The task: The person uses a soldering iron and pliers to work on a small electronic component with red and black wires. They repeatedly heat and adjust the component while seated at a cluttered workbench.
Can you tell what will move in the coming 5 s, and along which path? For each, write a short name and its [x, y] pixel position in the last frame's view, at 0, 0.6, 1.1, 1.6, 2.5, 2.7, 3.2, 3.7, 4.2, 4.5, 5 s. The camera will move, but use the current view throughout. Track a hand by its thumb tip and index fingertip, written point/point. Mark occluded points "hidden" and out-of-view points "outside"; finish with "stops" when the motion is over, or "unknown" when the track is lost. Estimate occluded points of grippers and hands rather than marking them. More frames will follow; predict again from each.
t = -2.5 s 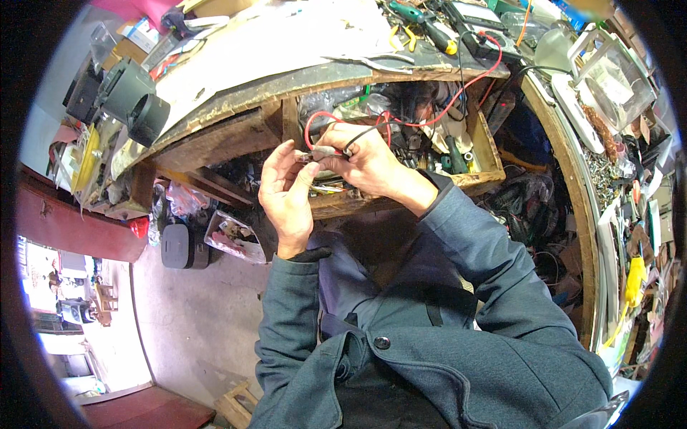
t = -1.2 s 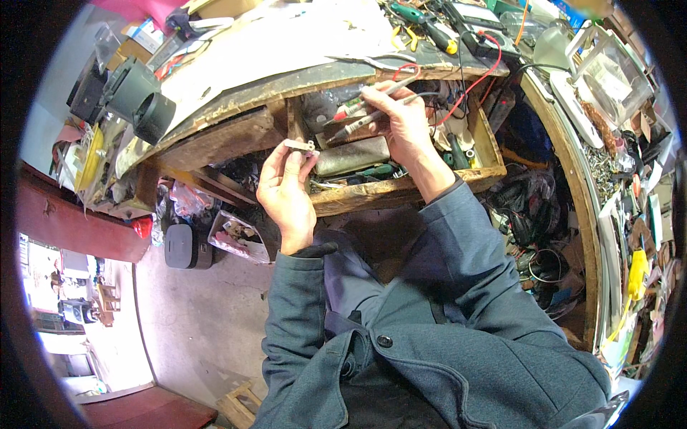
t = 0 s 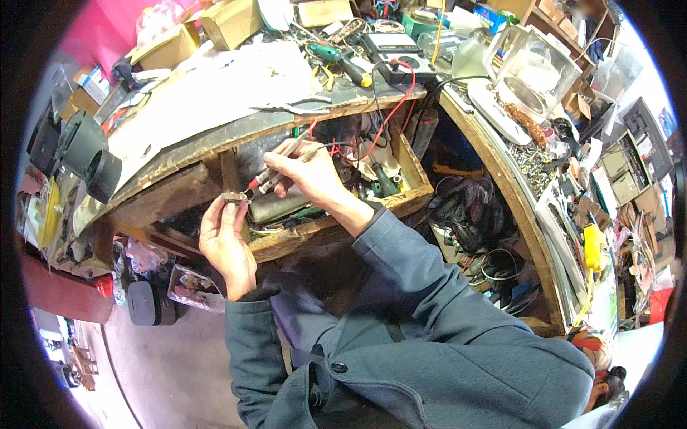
pair of red and black test probes: [277, 169] [277, 167] [278, 167] [279, 166] [277, 169] [277, 169] [276, 170] [274, 171] [271, 174] [270, 175] [287, 193]
left hand: [227, 206]/[223, 197] [237, 206]/[228, 195] [237, 205]/[228, 195] [238, 207]/[228, 198] [238, 207]/[229, 199] [238, 208]/[228, 199] [240, 208]/[228, 202] [241, 208]/[228, 203] [240, 208]/[226, 203] [234, 208]/[224, 202] [231, 207]/[226, 199]
right hand: [269, 157]/[271, 165] [273, 153]/[275, 161] [272, 153]/[274, 161] [280, 143]/[280, 153] [278, 147]/[276, 155] [279, 147]/[277, 154] [275, 151]/[271, 158] [272, 155]/[268, 159] [269, 160]/[265, 164] [270, 161]/[264, 165] [272, 185]/[293, 172]

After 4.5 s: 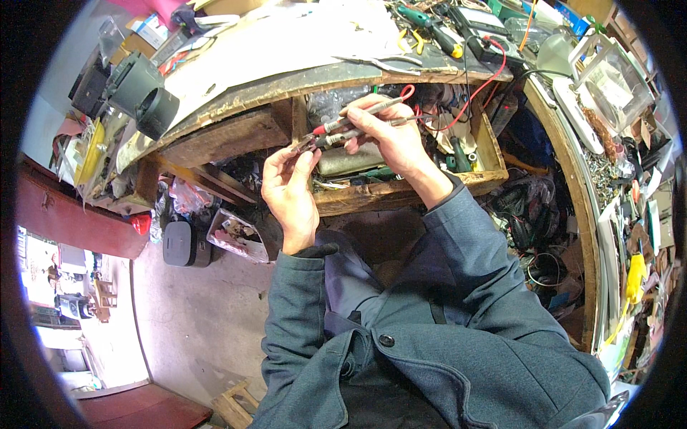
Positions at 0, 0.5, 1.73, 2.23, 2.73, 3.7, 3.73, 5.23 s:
pair of red and black test probes: [353, 125] [361, 149] [359, 172] hidden hidden hidden hidden hidden
right hand: [355, 110]/[347, 113] [347, 138]/[369, 129] [330, 155]/[330, 151] [330, 156]/[331, 148] [328, 155]/[332, 152] stops

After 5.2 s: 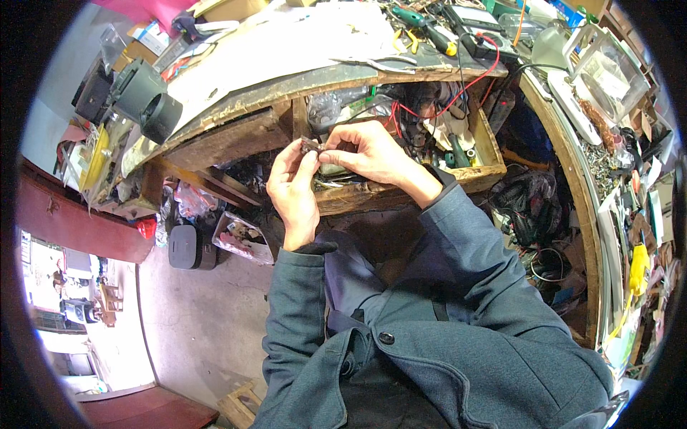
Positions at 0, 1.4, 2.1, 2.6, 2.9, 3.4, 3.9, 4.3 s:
left hand: [310, 153]/[301, 139] [325, 156]/[314, 144] [325, 159]/[315, 144] [321, 158]/[312, 145] [318, 157]/[310, 146] stops

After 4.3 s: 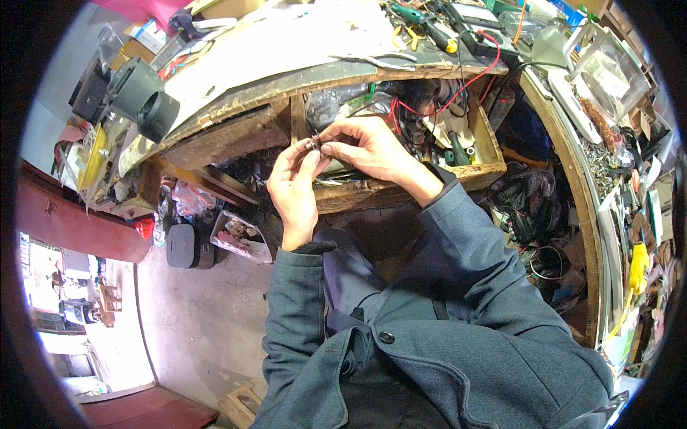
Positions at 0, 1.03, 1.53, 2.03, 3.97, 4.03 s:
right hand: [326, 148]/[323, 143] [324, 152]/[327, 151] [329, 146]/[330, 146] [328, 152]/[330, 150] stops

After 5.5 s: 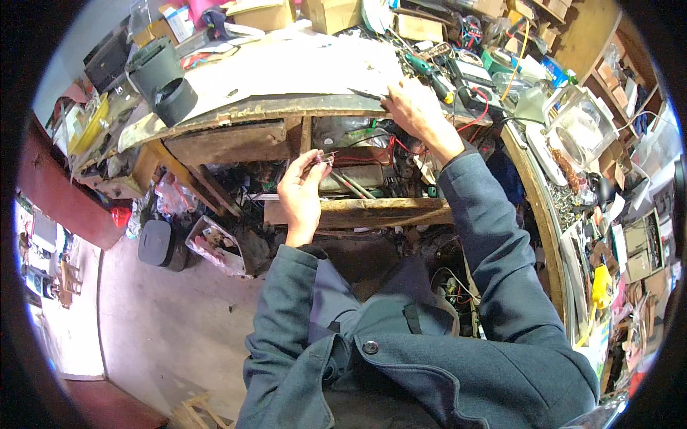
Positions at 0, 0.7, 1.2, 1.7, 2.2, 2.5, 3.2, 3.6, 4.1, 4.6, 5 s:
needle-nose pliers with pale handles: [384, 99] [380, 144] [364, 160] [363, 162] [351, 165] [346, 165] [350, 169] [354, 170] [363, 176] [360, 175] [356, 171]
right hand: [385, 103]/[394, 92] [396, 160]/[399, 148] [381, 175]/[381, 162] [381, 174]/[379, 164] [369, 175]/[371, 169] [365, 177]/[368, 169] [369, 182]/[372, 176] [371, 184]/[374, 180] [381, 191]/[382, 186] [376, 191]/[377, 184] [372, 187]/[372, 180]

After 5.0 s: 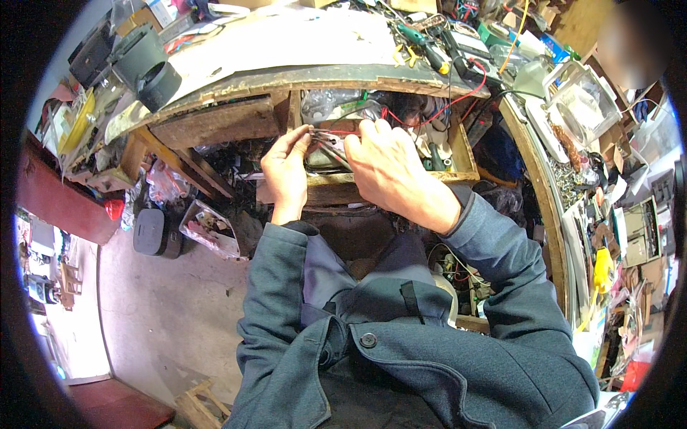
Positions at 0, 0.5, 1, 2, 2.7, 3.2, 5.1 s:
small metal electronic component: [315, 133] [319, 135] [319, 136] [316, 132] [309, 133] [296, 126] [305, 127]
pair of red and black test probes: [335, 157] [335, 157] [335, 157] [335, 157] [337, 154] [344, 119] [358, 111]
needle-nose pliers with pale handles: [346, 145] [344, 143] [343, 144] [389, 79] [382, 60] stops
left hand: [305, 136]/[307, 126] [310, 137]/[312, 128] [310, 136]/[313, 127] [306, 134]/[306, 123] [298, 132]/[298, 124] [289, 134]/[287, 127] [299, 130]/[303, 119]
right hand: [363, 161]/[363, 154] [362, 159]/[364, 152] [361, 157]/[363, 153] [390, 89]/[397, 81] [346, 169]/[352, 154] [339, 128]/[337, 119] [344, 107]/[341, 107]

